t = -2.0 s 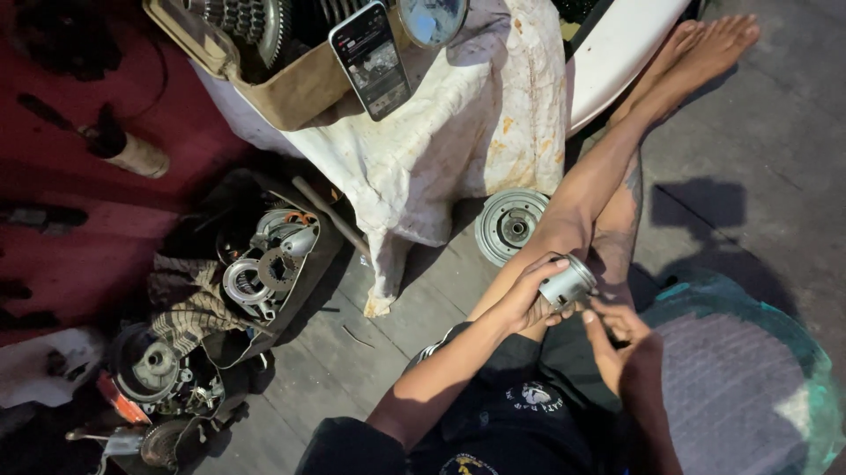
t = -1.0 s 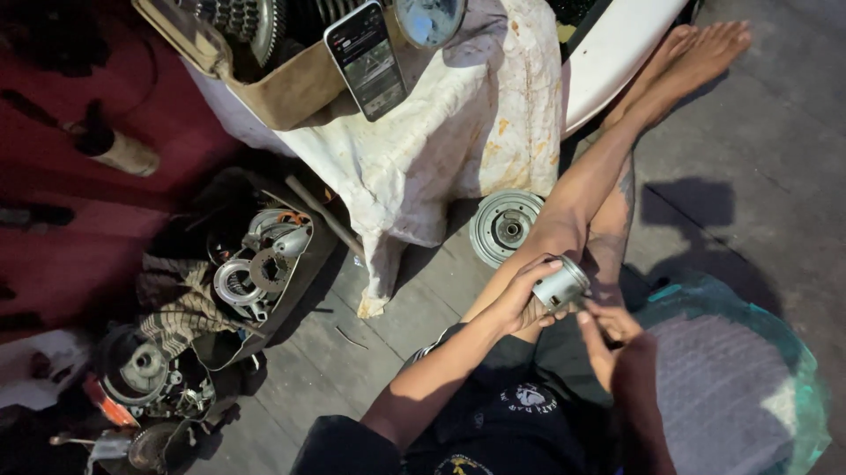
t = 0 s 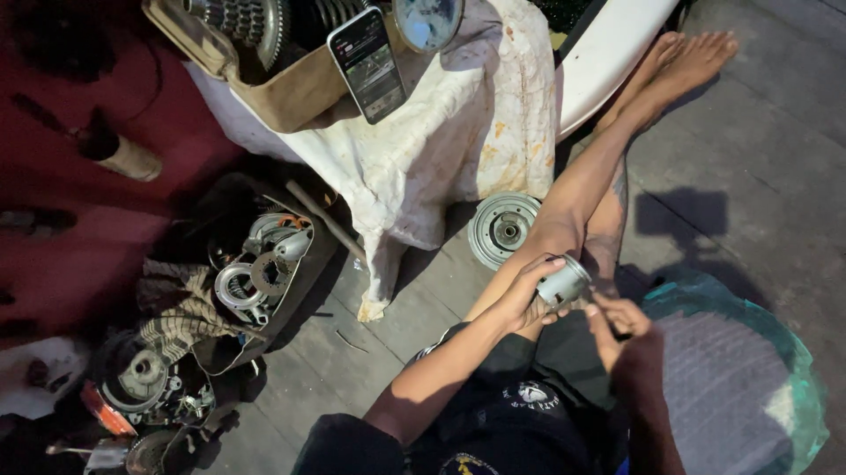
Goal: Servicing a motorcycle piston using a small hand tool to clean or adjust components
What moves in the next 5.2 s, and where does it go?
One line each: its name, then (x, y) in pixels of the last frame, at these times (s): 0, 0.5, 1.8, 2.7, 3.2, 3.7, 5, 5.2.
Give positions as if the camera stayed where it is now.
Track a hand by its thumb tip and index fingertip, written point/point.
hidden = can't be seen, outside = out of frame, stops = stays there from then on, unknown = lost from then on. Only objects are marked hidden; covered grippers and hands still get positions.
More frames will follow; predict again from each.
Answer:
small black-handled brush: (603, 314) (605, 315) (608, 313) (586, 315) (572, 317) (581, 310) (590, 303) (578, 304)
left hand: (564, 261)/(567, 267) (569, 267)/(565, 271) (556, 259)/(563, 261) (554, 256)/(563, 251) stops
right hand: (586, 313)/(588, 302) (588, 315)/(589, 303) (588, 308)/(587, 298) (570, 307)/(571, 299) (563, 310)/(565, 304) (575, 303)/(576, 295) (577, 293)/(579, 286) (569, 297)/(572, 288)

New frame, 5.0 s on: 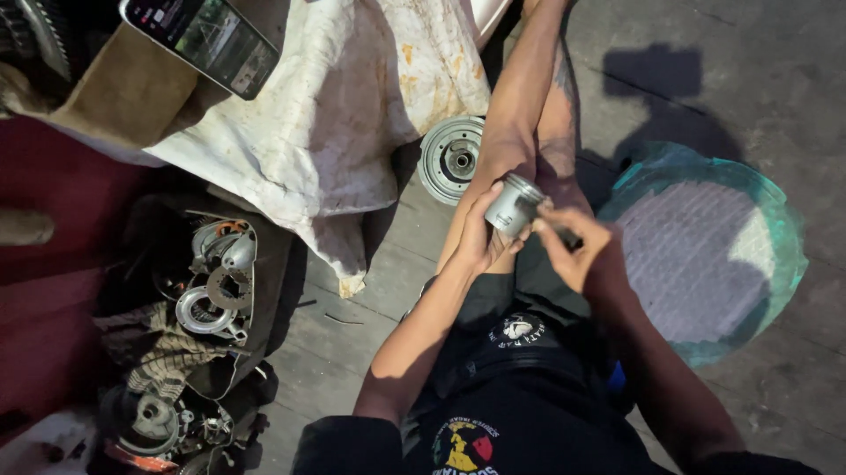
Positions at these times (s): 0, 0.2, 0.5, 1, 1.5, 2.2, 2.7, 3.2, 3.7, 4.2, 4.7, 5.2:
silver metal piston: (513, 205) (514, 204) (507, 198) (512, 200) (507, 199) (496, 198) (497, 195) (511, 198) (518, 204) (522, 202) (520, 206) (520, 210)
small black-handled brush: (553, 227) (539, 233) (544, 236) (531, 240) (541, 228) (537, 226) (541, 224) (535, 236) (539, 240) (547, 232) (587, 212) (549, 239)
left hand: (499, 179)/(529, 201) (502, 184)/(522, 203) (490, 171)/(522, 195) (496, 179)/(526, 201) (490, 177)/(523, 201) (473, 170)/(519, 212) (472, 168)/(521, 215) (492, 182)/(527, 212) (505, 182)/(529, 198) (507, 186)/(534, 200) (513, 190)/(535, 197) (495, 175)/(528, 183)
right hand: (537, 220)/(537, 212) (529, 228)/(529, 218) (529, 225)/(528, 216) (522, 235)/(523, 228) (530, 222)/(530, 216) (526, 218)/(529, 212) (534, 217)/(531, 208) (528, 230)/(529, 221) (530, 236)/(530, 225) (529, 231)/(528, 221) (573, 212)/(576, 201) (536, 233)/(539, 224)

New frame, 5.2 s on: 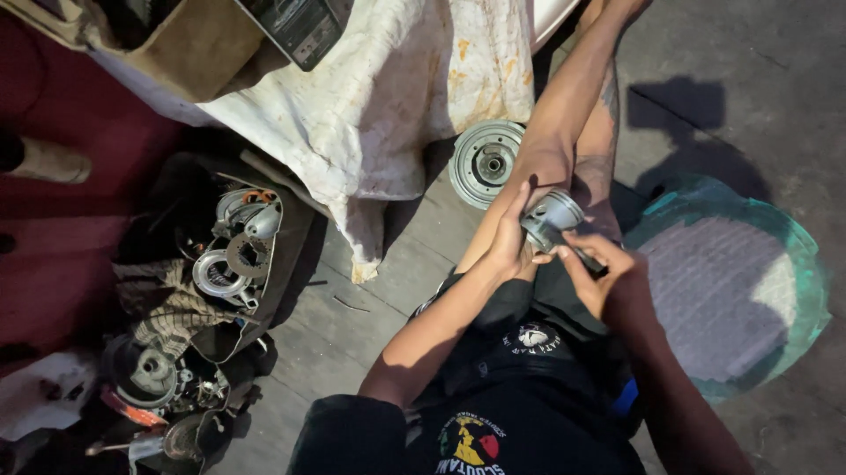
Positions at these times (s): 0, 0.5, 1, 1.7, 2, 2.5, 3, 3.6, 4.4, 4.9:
small black-handled brush: (578, 252) (574, 249) (588, 252) (566, 253) (566, 250) (577, 253) (582, 256) (604, 238) (602, 243) (601, 251)
left hand: (531, 182)/(563, 194) (527, 182)/(559, 187) (548, 195)/(561, 188) (527, 198)/(548, 167) (527, 189)/(550, 171) (548, 196)/(554, 181) (552, 199)/(562, 183) (553, 198)/(565, 184) (552, 198)/(564, 184) (549, 192)/(558, 180)
right hand: (565, 244)/(570, 236) (566, 243)/(569, 236) (575, 242)/(577, 234) (550, 246)/(552, 236) (557, 241)/(560, 231) (564, 245)/(565, 235) (568, 245)/(569, 236) (578, 240)/(581, 229) (586, 243)/(588, 236) (583, 247)/(586, 238)

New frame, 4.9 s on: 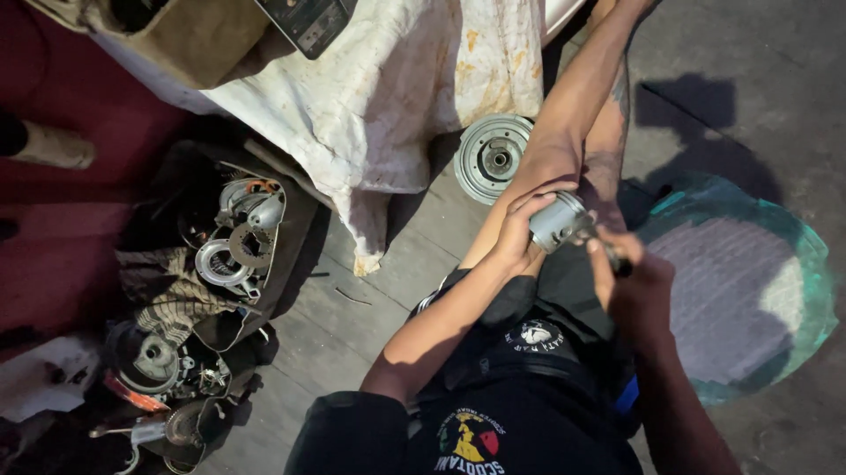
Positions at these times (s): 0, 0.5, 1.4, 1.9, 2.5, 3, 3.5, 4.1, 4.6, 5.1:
silver metal piston: (558, 220) (551, 207) (554, 214) (550, 216) (552, 213) (562, 210) (561, 212) (563, 213) (534, 206) (528, 203)
small black-handled brush: (607, 248) (580, 254) (606, 240) (586, 249) (589, 245) (620, 225) (629, 220) (588, 247) (555, 250) (547, 251)
left hand: (556, 188)/(565, 175) (543, 170)/(562, 182) (527, 178)/(567, 199) (525, 179)/(562, 194) (532, 183)/(560, 197) (544, 187)/(573, 204) (550, 191)/(577, 208) (545, 191)/(565, 206) (513, 169)/(554, 179) (508, 182)/(550, 168)
right hand: (588, 244)/(592, 235) (564, 249)/(568, 240) (583, 233)/(584, 228) (573, 243)/(572, 236) (566, 246)/(566, 238) (607, 222)/(609, 210) (622, 222)/(624, 209) (585, 240)/(586, 228) (548, 246)/(549, 238) (539, 244)/(539, 237)

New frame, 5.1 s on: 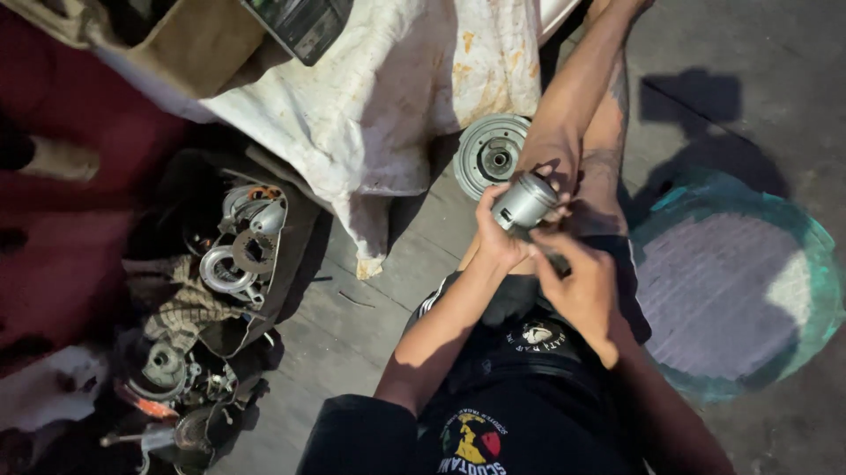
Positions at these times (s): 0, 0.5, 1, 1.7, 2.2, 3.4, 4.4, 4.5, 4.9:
silver metal piston: (525, 203) (539, 209) (535, 206) (534, 208) (532, 207) (531, 205) (493, 200) (493, 199) (508, 203)
small black-handled brush: (545, 251) (566, 254) (563, 252) (569, 252) (567, 250) (577, 237) (552, 243) (525, 260) (566, 238)
left hand: (505, 182)/(547, 167) (527, 179)/(547, 184) (522, 187)/(551, 180) (520, 191)/(550, 186) (518, 187)/(549, 178) (520, 186)/(547, 177) (468, 192)/(507, 162) (471, 189)/(511, 163) (474, 183)/(525, 165)
right hand: (536, 243)/(536, 236) (551, 245)/(552, 237) (547, 246)/(549, 236) (549, 250)/(549, 241) (547, 247)/(547, 238) (557, 239)/(555, 233) (530, 239)/(528, 232) (515, 250)/(513, 243) (541, 237)/(540, 234)

